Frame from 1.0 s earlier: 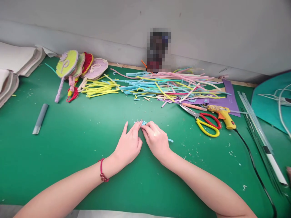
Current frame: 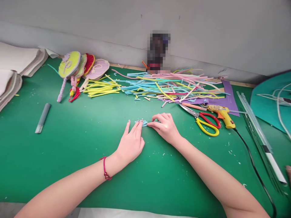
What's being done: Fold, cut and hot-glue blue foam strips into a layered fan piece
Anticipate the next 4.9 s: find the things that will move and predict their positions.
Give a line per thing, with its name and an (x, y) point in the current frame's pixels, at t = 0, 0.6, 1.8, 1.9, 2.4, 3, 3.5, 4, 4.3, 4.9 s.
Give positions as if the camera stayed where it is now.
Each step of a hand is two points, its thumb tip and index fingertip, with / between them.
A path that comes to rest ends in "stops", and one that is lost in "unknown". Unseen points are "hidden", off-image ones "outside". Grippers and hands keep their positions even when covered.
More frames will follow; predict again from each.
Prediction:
long blue bent strip: (147, 124) (151, 124) (166, 118) (165, 116) (147, 124) stops
left hand: (140, 135)/(145, 122) (140, 136)/(145, 120) (139, 136)/(143, 122) (140, 136)/(142, 122) (141, 135)/(144, 122) (142, 135)/(146, 123) (138, 125)/(143, 117) (138, 125)/(143, 116) (143, 137)/(141, 121) (146, 140)/(144, 123)
right hand: (150, 124)/(149, 125) (146, 129)/(148, 125) (143, 124)/(144, 126) (142, 124)/(143, 126) (150, 123)/(150, 124) stops

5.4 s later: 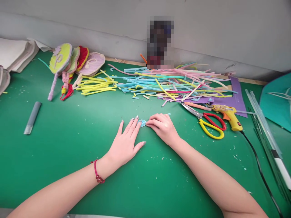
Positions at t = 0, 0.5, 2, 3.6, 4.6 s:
slim pink craft tool: (198, 106) (198, 106) (198, 106) (197, 105) (208, 121)
long blue bent strip: (145, 125) (145, 125) (145, 125) (152, 121) (152, 121)
right hand: (148, 123)/(147, 125) (148, 123)/(146, 123) (148, 124)/(144, 121) (204, 108)/(201, 107) (198, 120)/(200, 118)

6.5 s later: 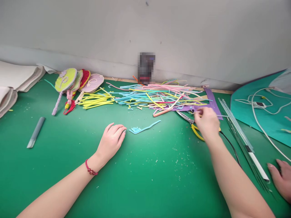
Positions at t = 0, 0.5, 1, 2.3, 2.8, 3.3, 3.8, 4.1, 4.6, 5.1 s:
yellow hot glue gun: hidden (208, 118) (215, 103) (163, 125) stops
left hand: (124, 132)/(128, 130) (125, 131)/(128, 129) (124, 131)/(128, 129) (136, 127)/(135, 130) (135, 126)/(134, 127) (140, 126)/(139, 128) (136, 125)/(135, 129) (135, 125)/(136, 127) (135, 126)/(135, 128) (139, 125)/(139, 127)
right hand: (196, 113)/(196, 112) (207, 118)/(214, 122) (194, 115)/(207, 111) (158, 134)/(166, 127) (158, 135)/(167, 127) (160, 133)/(165, 126) stops

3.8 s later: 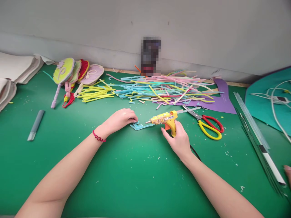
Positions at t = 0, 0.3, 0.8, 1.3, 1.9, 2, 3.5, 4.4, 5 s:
small blue V-shaped piece: (138, 122) (137, 122) (138, 122) (142, 121) (143, 122) (143, 122) (144, 124) (145, 124) (141, 119)
left hand: (137, 120)/(136, 124) (137, 120)/(137, 122) (137, 121)/(137, 123) (141, 120)/(140, 122) (142, 121)/(141, 123) (142, 121)/(141, 123) (143, 124)/(143, 125) (143, 124)/(143, 126) (141, 118)/(139, 120)

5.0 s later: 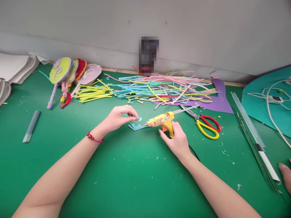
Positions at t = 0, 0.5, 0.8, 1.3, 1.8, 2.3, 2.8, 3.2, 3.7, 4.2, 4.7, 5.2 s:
yellow hot glue gun: (165, 121) (165, 131) (168, 134) stops
long blue bent strip: (144, 127) (144, 127) (144, 127) (137, 128) (146, 123) stops
small blue V-shaped piece: (140, 119) (137, 116) (137, 117) (137, 117) (136, 116) (143, 124) (141, 123) (144, 127) (144, 127) (145, 126) (145, 122) (151, 133)
short blue L-shaped piece: (135, 127) (135, 127) (135, 127) (136, 127) (144, 130) (145, 133) (146, 133) (146, 130) (146, 123) (148, 132) (151, 128) (154, 135)
left hand: (140, 118)/(137, 121) (136, 116)/(134, 118) (136, 117)/(135, 118) (135, 116)/(134, 118) (136, 115)/(134, 117) (141, 124)/(141, 126) (140, 121)/(138, 123) (144, 127)/(142, 128) (143, 126)/(143, 127) (142, 125)/(142, 126) (140, 122)/(143, 124) (143, 134)/(148, 138)
right hand: (161, 130)/(165, 123) (167, 137)/(170, 129) (147, 126)/(145, 127) (140, 125)/(140, 127) (148, 128)/(149, 129) (149, 134)/(149, 132) (151, 136)/(152, 134) (149, 132)/(151, 131) (146, 122)/(148, 121) (149, 128)/(149, 128) (152, 126)/(152, 126) (154, 131)/(154, 130)

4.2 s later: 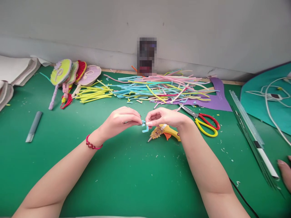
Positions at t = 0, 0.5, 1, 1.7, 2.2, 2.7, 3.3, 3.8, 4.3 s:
small blue V-shaped piece: (143, 124) (143, 120) (149, 131) (155, 141) (155, 140) (142, 119) (139, 119) stops
short blue L-shaped piece: (146, 130) (150, 127) (152, 133) (157, 143) (157, 142) (141, 121) (139, 121) stops
left hand: (141, 123)/(141, 125) (138, 121)/(142, 123) (141, 132)/(146, 136) (150, 144)/(151, 148) (146, 139)/(152, 142) (138, 112)/(137, 117) (140, 117)/(138, 121) stops
right hand: (148, 126)/(147, 126) (151, 124)/(150, 124) (152, 129)/(153, 129) (155, 138)/(154, 136) (156, 136)/(155, 134) (146, 117)/(147, 118) (142, 118)/(143, 120) stops

